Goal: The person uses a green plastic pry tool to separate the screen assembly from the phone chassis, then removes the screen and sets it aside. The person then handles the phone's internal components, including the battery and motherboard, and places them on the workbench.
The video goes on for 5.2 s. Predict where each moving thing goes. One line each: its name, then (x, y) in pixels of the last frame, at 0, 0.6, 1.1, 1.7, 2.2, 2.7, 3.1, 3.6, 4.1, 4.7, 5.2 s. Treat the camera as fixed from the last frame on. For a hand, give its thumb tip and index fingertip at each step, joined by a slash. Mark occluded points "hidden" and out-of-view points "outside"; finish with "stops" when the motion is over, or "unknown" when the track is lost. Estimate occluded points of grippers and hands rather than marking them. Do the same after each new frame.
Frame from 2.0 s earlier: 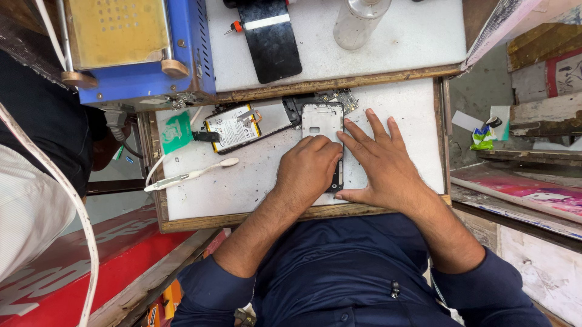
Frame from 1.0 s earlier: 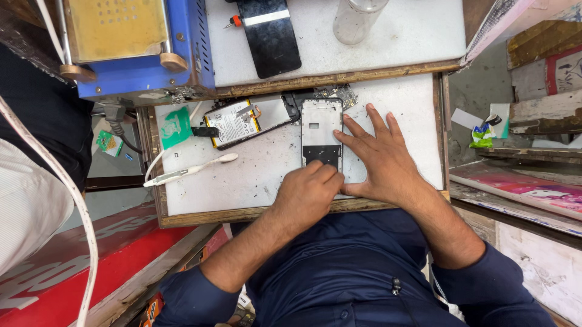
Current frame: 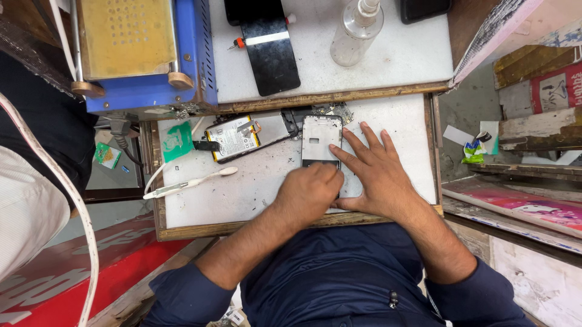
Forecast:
black and silver phone frame: (322, 157) (323, 158) (323, 159) (324, 159) (324, 160) (323, 161) (324, 163) (316, 160) (286, 167) (264, 163) (257, 167)
left hand: (334, 193)/(334, 181) (336, 170)/(337, 161) (334, 197)/(334, 188) (339, 173)/(341, 166) (338, 169)/(338, 162) (332, 212)/(336, 209) (304, 177)/(302, 172) (309, 171)/(309, 167) (291, 188)/(284, 183) (261, 177)/(261, 173) (251, 183)/(249, 178)
right hand: (337, 205)/(332, 147) (334, 211)/(333, 147) (338, 207)/(334, 148) (338, 211)/(339, 146) (336, 212)/(338, 148) (345, 211)/(337, 149) (348, 218)/(340, 169) (354, 198)/(357, 157) (331, 171)/(335, 167) (323, 166)/(330, 168) (407, 123)/(408, 131)

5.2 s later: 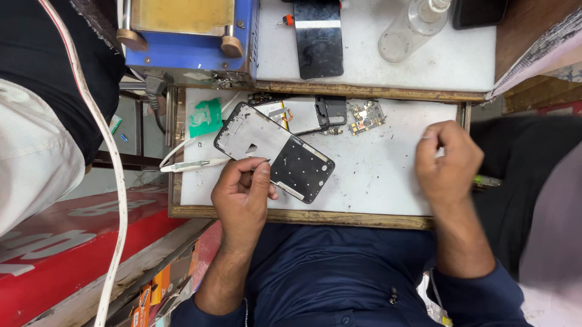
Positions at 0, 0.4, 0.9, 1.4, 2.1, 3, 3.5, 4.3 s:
black and silver phone frame: (275, 153) (287, 156) (301, 167) (320, 184) (311, 178) (308, 177) (308, 176) (313, 176)
left hand: (266, 167)/(265, 162) (282, 174)/(280, 168) (293, 188)/(292, 184) (312, 199)/(309, 197) (353, 169)/(351, 160) (348, 164)/(346, 158) (351, 163)/(350, 158) (311, 165)/(308, 160)
right hand: (429, 131)/(428, 139) (405, 156)/(402, 144) (355, 169)/(349, 169) (349, 180)/(349, 158) (347, 184)/(343, 154) (346, 183)/(342, 155) (345, 182)/(340, 156) (357, 163)/(362, 158)

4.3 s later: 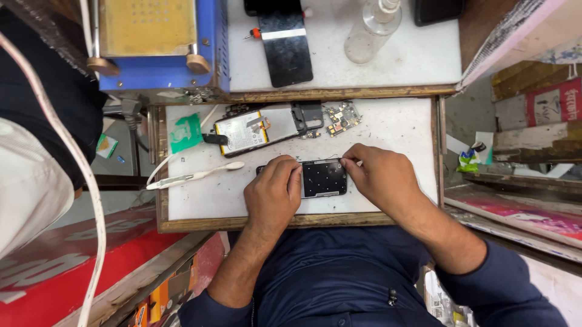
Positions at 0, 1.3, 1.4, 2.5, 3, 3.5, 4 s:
black and silver phone frame: (302, 180) (305, 179) (307, 179) (314, 183) (305, 184) stops
left hand: (299, 170)/(295, 165) (317, 200)/(316, 195) (319, 198)/(317, 194) (288, 177)/(286, 171) (343, 179)/(346, 173) (342, 183)/(341, 181) (344, 183)/(343, 180)
right hand: (345, 163)/(349, 158) (321, 151)/(326, 152) (331, 141)/(338, 142) (338, 221)/(356, 161) (342, 216)/(353, 169) (333, 219)/(347, 174) (335, 221)/(348, 175)

